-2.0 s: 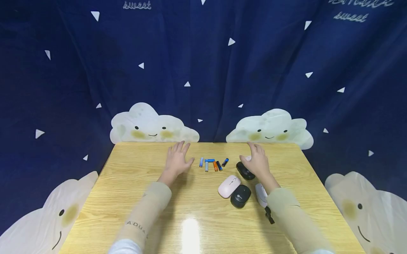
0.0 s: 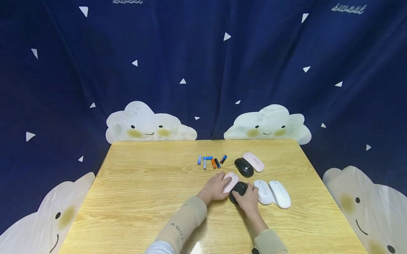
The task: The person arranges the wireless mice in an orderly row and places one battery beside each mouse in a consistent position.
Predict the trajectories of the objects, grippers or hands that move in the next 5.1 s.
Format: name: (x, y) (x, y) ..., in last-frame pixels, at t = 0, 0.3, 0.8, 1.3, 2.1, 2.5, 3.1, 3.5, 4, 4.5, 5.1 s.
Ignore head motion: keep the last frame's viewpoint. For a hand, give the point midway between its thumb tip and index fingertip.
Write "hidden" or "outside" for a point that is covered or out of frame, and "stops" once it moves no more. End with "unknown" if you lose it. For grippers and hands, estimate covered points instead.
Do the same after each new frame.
pink wireless mouse: (230, 183) (230, 182) (230, 182) (226, 180) (181, 173) (168, 175) (165, 178) stops
black wireless mouse: (238, 192) (239, 192) (238, 192) (238, 192) (238, 192) (238, 192) (238, 192) (238, 192) (238, 191) (238, 190) (228, 184)
left hand: (232, 186) (233, 186) (233, 186) (228, 184) (186, 176) (173, 178) (170, 180) stops
right hand: (243, 187) (242, 188) (243, 188) (242, 188) (242, 187) (242, 188) (242, 188) (242, 188) (241, 187) (241, 188) (229, 181)

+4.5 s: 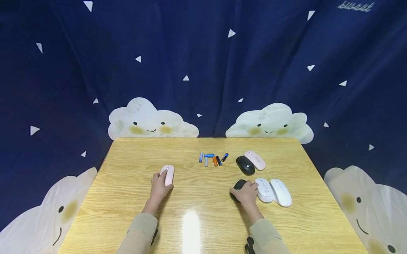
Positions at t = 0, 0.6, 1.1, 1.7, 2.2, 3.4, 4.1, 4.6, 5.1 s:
black wireless mouse: (239, 188) (229, 182) (208, 175) (199, 173) stops
right hand: (242, 186) (231, 179) (209, 172) (200, 170) (198, 170) (199, 166) (227, 158) (242, 160) (246, 164)

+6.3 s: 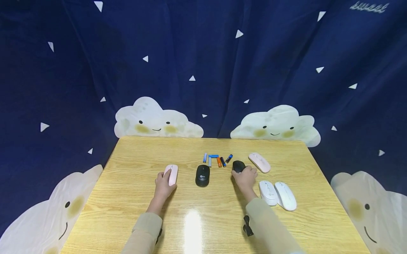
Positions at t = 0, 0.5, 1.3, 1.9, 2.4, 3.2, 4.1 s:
black wireless mouse: (239, 169) (234, 174) (234, 175) stops
right hand: (241, 171) (236, 176) (236, 176) (237, 172) (248, 170) (269, 186) (269, 190)

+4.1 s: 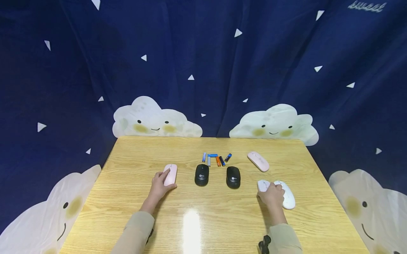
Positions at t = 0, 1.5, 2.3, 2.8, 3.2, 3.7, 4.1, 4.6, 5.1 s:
small white wireless mouse: (265, 190) (243, 196) (186, 203) (173, 205) (169, 206) (167, 206) (166, 206) stops
left hand: (174, 177) (166, 175) stops
right hand: (268, 189) (245, 193) (188, 199) (174, 202) (170, 201) stops

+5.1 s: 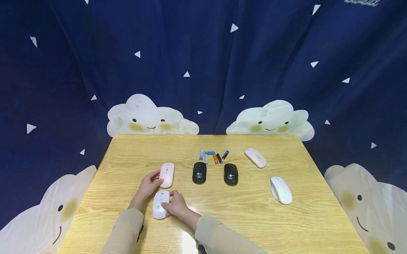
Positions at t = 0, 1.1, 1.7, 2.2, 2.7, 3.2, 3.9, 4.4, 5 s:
large white wireless mouse: (281, 190) (281, 190) (281, 190) (280, 188) (279, 188) (279, 188) (261, 181) (230, 182) (205, 191)
right hand: (167, 200) (211, 168) (264, 168) (280, 182) (280, 184) (280, 184) (264, 176) (232, 176) (207, 185)

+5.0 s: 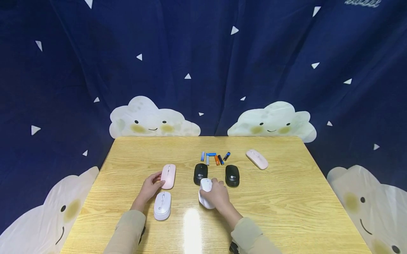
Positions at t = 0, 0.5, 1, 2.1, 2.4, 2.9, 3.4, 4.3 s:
large white wireless mouse: (206, 193) (201, 198) stops
right hand: (208, 186) (203, 191) (201, 191) (217, 173) (237, 161) (254, 159) (255, 160) (255, 162)

